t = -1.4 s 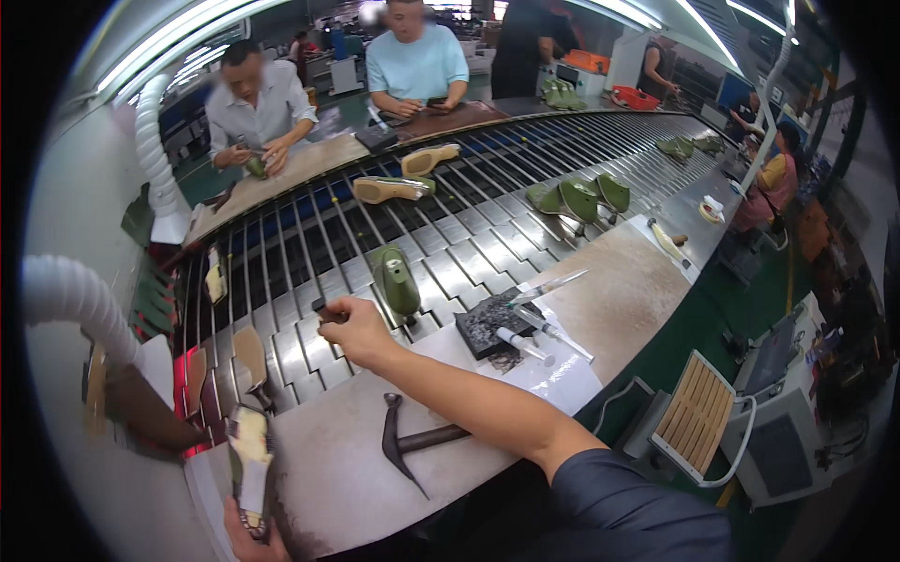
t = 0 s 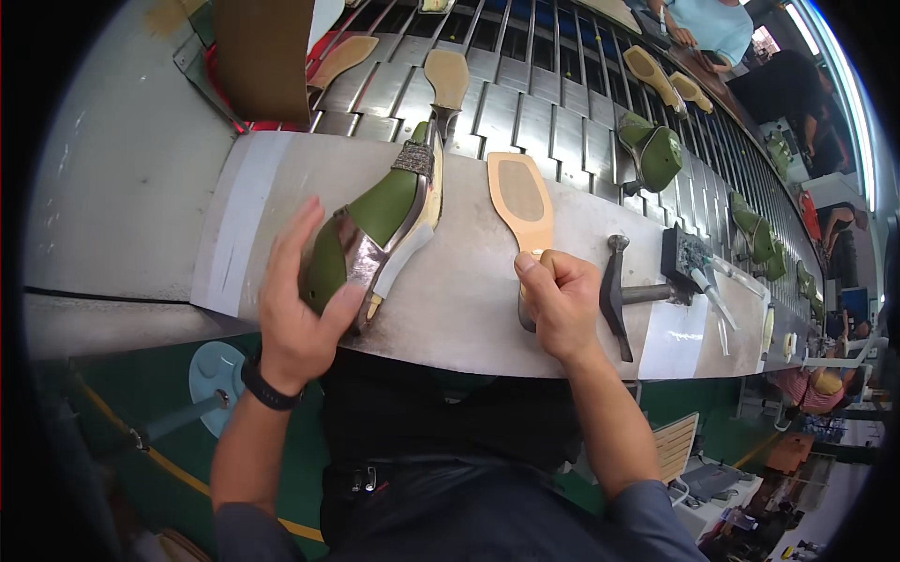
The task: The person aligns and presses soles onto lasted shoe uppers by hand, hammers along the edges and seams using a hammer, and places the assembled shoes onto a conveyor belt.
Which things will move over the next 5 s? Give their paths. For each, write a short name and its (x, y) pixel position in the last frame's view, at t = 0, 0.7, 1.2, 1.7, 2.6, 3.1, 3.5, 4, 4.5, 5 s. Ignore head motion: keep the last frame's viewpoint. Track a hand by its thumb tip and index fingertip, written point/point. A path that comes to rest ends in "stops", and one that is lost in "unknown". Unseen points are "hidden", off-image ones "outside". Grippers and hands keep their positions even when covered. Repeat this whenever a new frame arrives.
green lasted shoe upper: (374, 232) (425, 245) (373, 365) (325, 347) (362, 318) (354, 304) (331, 297) (281, 347) (290, 372) (313, 368)
tan sole with dark heel: (525, 218) (527, 224) (493, 215) stops
left hand: (370, 282)/(332, 203) (432, 237)/(398, 135) (348, 419)/(400, 208) (274, 401)/(381, 221) (306, 333)/(397, 226) (289, 307)/(387, 202) (265, 301)/(370, 194) (240, 378)/(294, 266) (266, 408)/(298, 295) (299, 411)/(306, 292)
right hand: (518, 252)/(547, 295) (541, 306)/(553, 276) (516, 386)/(525, 329) (412, 420)/(392, 402) (426, 400)/(425, 411) (402, 388)/(402, 386) (396, 380)/(395, 371) (355, 424)/(380, 339) (372, 431)/(382, 390) (435, 380)/(435, 355)

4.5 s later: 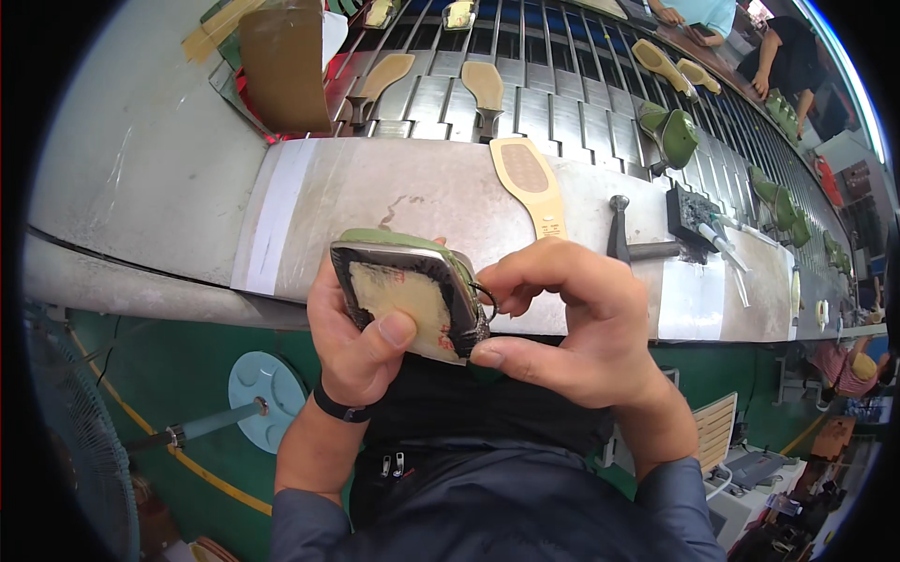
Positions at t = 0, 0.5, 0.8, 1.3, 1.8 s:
green lasted shoe upper: (409, 295) (426, 295) (423, 293) (430, 284) (451, 269)
left hand: (398, 313)/(408, 242) (422, 320)/(412, 242) (423, 318)/(407, 235) (444, 305)/(403, 240) (481, 299)/(418, 241)
right hand: (481, 336)/(494, 292) (526, 294)/(528, 270) (530, 295)/(539, 284) (522, 306)/(531, 296) (535, 286)/(544, 280)

